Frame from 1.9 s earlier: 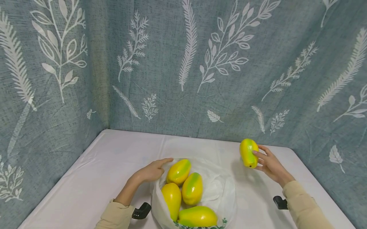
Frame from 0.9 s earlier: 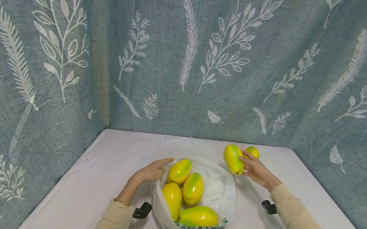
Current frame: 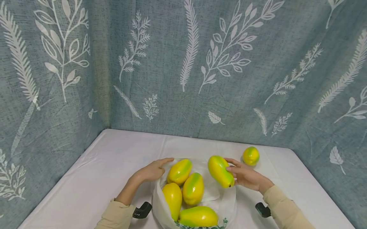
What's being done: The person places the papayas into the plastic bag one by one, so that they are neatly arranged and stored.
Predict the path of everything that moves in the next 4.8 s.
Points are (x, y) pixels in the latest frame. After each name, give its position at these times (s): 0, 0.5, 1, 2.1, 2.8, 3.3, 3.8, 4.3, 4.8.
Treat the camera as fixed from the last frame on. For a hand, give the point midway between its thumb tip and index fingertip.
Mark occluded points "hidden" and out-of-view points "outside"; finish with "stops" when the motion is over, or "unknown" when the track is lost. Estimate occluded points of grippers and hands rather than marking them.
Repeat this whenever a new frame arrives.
yellow-green papaya: (221, 172) (216, 176) (216, 180) (212, 176) (210, 174) (206, 173) stops
right hand: (217, 161) (211, 165) (210, 169) (208, 167) (206, 164) (204, 165) (203, 166) (202, 166) (205, 165)

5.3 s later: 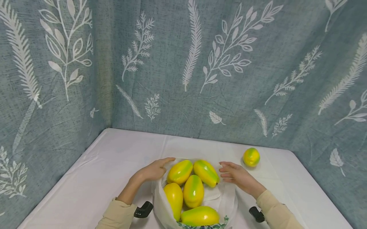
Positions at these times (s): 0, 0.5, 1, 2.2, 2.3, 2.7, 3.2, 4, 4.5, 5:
right hand: (213, 162) (225, 157) (243, 155) (257, 158) (256, 158) (255, 156) (254, 155) (252, 152) (248, 151) (246, 152)

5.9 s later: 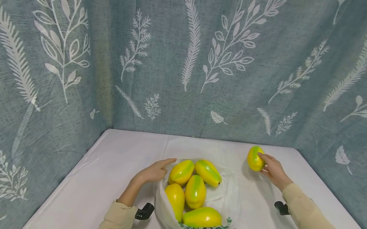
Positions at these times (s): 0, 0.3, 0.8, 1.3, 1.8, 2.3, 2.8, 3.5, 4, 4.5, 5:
yellow-green papaya: (256, 158) (255, 159) (257, 164) (257, 168) (252, 170) (240, 177) (235, 182) (230, 188) (224, 191) (220, 194) (219, 194)
right hand: (252, 153) (252, 153) (253, 158) (253, 161) (247, 164) (235, 169) (230, 174) (226, 176) (223, 177) (219, 182) (217, 182)

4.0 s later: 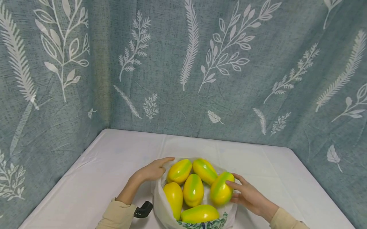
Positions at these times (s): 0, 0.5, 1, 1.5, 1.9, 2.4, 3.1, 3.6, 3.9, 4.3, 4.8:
right hand: (220, 175) (217, 180) (215, 180) (217, 179) (222, 173) (225, 173) (227, 174) (232, 169) (234, 166) (237, 164) (232, 167)

